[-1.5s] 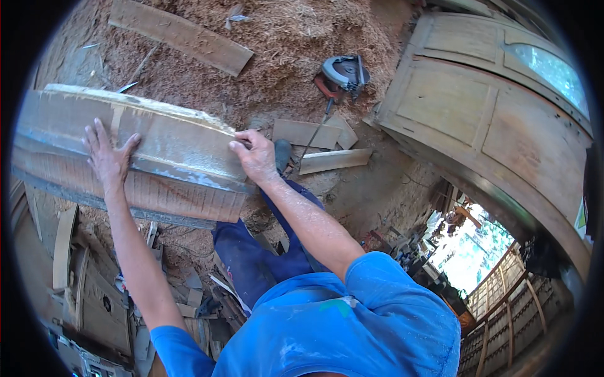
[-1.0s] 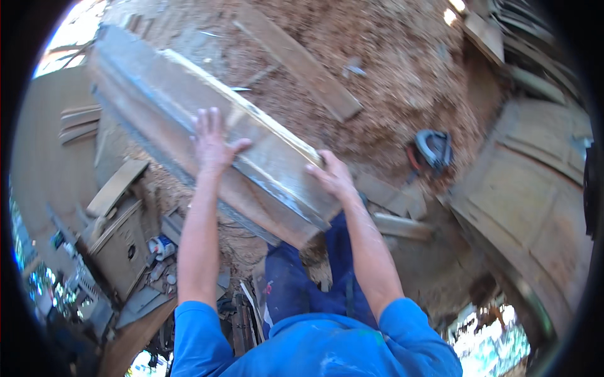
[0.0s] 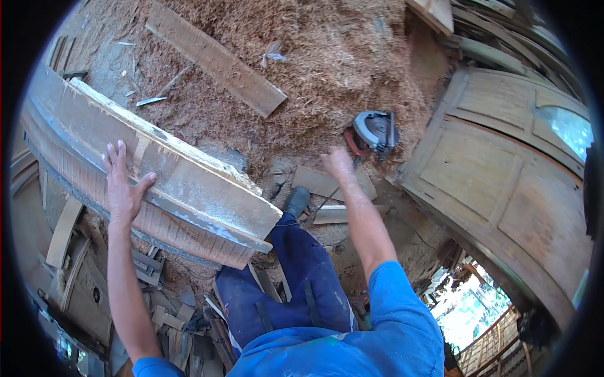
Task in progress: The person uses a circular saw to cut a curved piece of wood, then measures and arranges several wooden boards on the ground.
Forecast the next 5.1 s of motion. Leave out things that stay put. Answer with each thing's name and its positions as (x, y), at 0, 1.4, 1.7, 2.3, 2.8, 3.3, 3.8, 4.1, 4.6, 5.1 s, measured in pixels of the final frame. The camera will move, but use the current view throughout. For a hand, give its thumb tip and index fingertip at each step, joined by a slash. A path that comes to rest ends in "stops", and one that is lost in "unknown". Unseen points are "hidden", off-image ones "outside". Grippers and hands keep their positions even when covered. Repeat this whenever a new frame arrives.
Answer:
red and gray circular saw: (372, 135) (353, 241) (313, 268) (268, 264) (249, 257) (238, 252) (224, 252) (223, 244) (215, 245) (199, 247)
left hand: (148, 179)/(117, 146) (155, 169)/(122, 131) (156, 169)/(123, 132) unknown
right hand: (317, 158)/(326, 153) (371, 256)/(375, 250) (334, 290)/(345, 260) (292, 292)/(298, 261) (278, 287)/(282, 252) (270, 283)/(272, 249) (259, 280)/(256, 246) (257, 276)/(258, 238) (252, 265)/(252, 226) (238, 265)/(237, 223)

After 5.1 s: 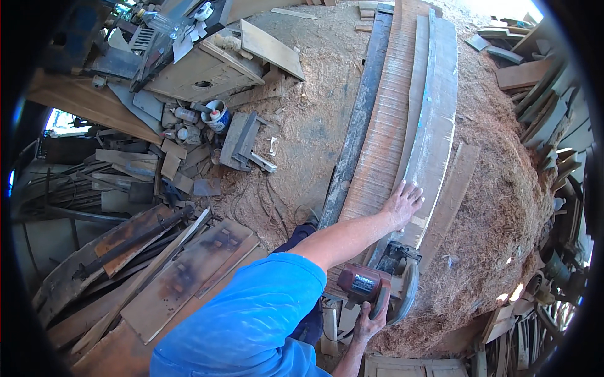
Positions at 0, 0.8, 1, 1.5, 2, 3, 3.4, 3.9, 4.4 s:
red and gray circular saw: (383, 281) (386, 274) (387, 273) (389, 272) (395, 261) (403, 249) (405, 242) (406, 237) (408, 234)
left hand: (403, 227)/(422, 198) (407, 223)/(422, 199) (393, 213)/(418, 198) (385, 216)/(418, 203) (385, 216)/(418, 202) (387, 212)/(424, 196) (386, 219)/(404, 170) (384, 218)/(399, 171) (344, 266)/(346, 263)
right hand: (367, 302)/(387, 292) (369, 294)/(392, 284) (366, 294)/(389, 285) (366, 292)/(388, 282) (372, 284)/(393, 273) (380, 269)/(403, 256) (382, 266)/(405, 252) (384, 260)/(407, 247) (388, 252)/(414, 239)

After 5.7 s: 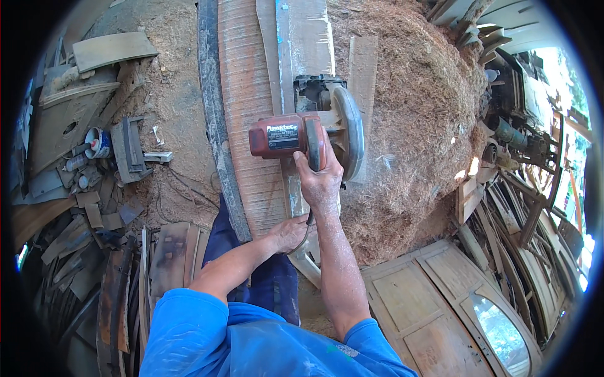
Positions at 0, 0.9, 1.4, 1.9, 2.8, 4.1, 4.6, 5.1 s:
red and gray circular saw: (311, 128) (305, 100) (303, 82) (299, 67) (316, 35) (408, 207) (419, 211) (420, 184)
left hand: (300, 240)/(314, 229) (302, 224)/(320, 219) (304, 231)/(322, 223) (307, 228)/(321, 224) (298, 229)/(309, 226) (321, 191)/(330, 172) (320, 183)/(323, 163) (318, 187)/(320, 165)
right hand: (298, 156)/(320, 129) (300, 124)/(318, 97) (298, 102)/(315, 77) (297, 83)/(313, 58) (292, 37)/(303, 27) (419, 206)/(417, 193) (390, 215)/(387, 210) (394, 185)/(395, 180)

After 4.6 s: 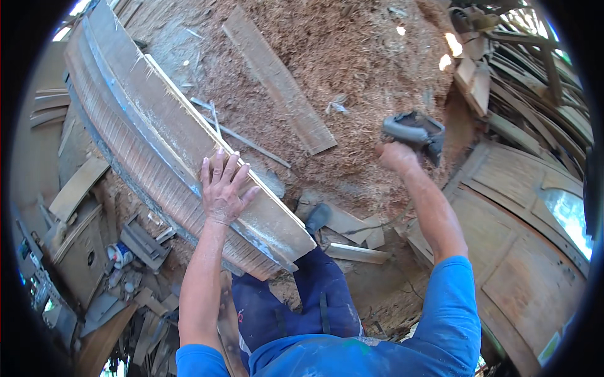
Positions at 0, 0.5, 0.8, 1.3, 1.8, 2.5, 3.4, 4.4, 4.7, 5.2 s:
red and gray circular saw: (413, 135) (400, 102) (397, 105) stops
wide orange-brown board: (226, 148) (226, 148) (226, 148) (219, 150) (343, 146) (140, 364) (81, 332) hidden hidden hidden
left hand: (256, 188)/(245, 167) (257, 193)/(243, 171) (260, 192)/(244, 170) (249, 188)/(237, 166) (261, 187)/(248, 158) (198, 323)/(198, 320) (176, 302)/(174, 291) (82, 197)/(87, 184) (35, 138)/(48, 128) unknown
right hand: (386, 160)/(380, 155) (375, 121)/(374, 115) (295, 160)/(297, 159) (276, 172)/(274, 176) (482, 215)/(485, 219) (168, 375)/outside (58, 264)/(62, 260) (64, 252)/(55, 231) unknown

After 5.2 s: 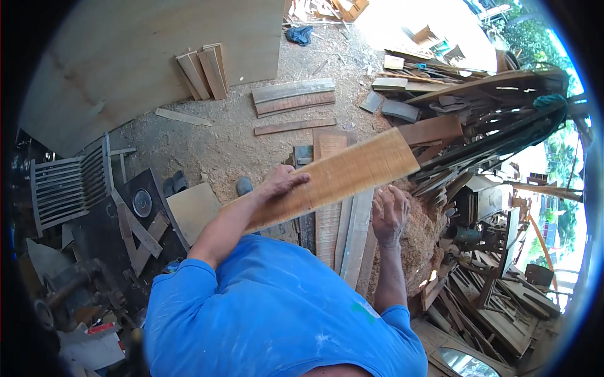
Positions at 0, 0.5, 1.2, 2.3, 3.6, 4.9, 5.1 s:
wide orange-brown board: (326, 179) (251, 111) (281, 95) (262, 77) (289, 88) (300, 73) (297, 72)
weathered gray board: (293, 90) (293, 90) (293, 90) (293, 90) (293, 90) (315, 92) (291, 91)
left hand: (310, 178)/(295, 185) (252, 98)/(238, 107) (268, 64)/(255, 69) (257, 60)/(244, 59) (287, 78)/(282, 82) (304, 75)/(305, 86) (302, 74)/(302, 85)
right hand: (378, 205)/(383, 195) (322, 202)/(324, 198) (288, 144)/(289, 150) (223, 314)/(219, 318) (272, 147)/(277, 153) (281, 98)/(290, 98) (278, 97)/(293, 99)

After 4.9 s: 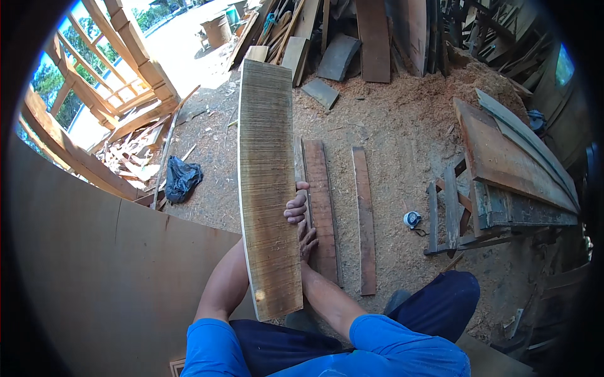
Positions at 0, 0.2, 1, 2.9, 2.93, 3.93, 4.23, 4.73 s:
wide orange-brown board: (269, 188) (258, 199) (291, 212) (300, 218) (294, 219) (298, 224) stops
weathered gray board: (300, 170) (296, 219) (415, 184) (375, 203) stops
narrow reddish wood strip: (364, 219) (364, 219) (364, 219) (323, 216) (317, 216) (323, 219) stops
white tape measure: (412, 220) (412, 220) (412, 220) (412, 220) (412, 220) (412, 220) (405, 220) (402, 235)
left hand: (278, 181)/(309, 184) (267, 187)/(296, 192) (280, 201)/(275, 209) (284, 210)/(273, 218) (282, 211)/(271, 220) (292, 215)/(274, 221) (309, 214)/(296, 208) (329, 234)/(320, 234)
right hand: (290, 238)/(294, 222) (294, 245)/(301, 217) (408, 211)/(419, 193) (323, 230)/(333, 212) (325, 232)/(332, 214) (410, 242)/(419, 225) (403, 224)/(410, 208) (408, 236)/(406, 230)

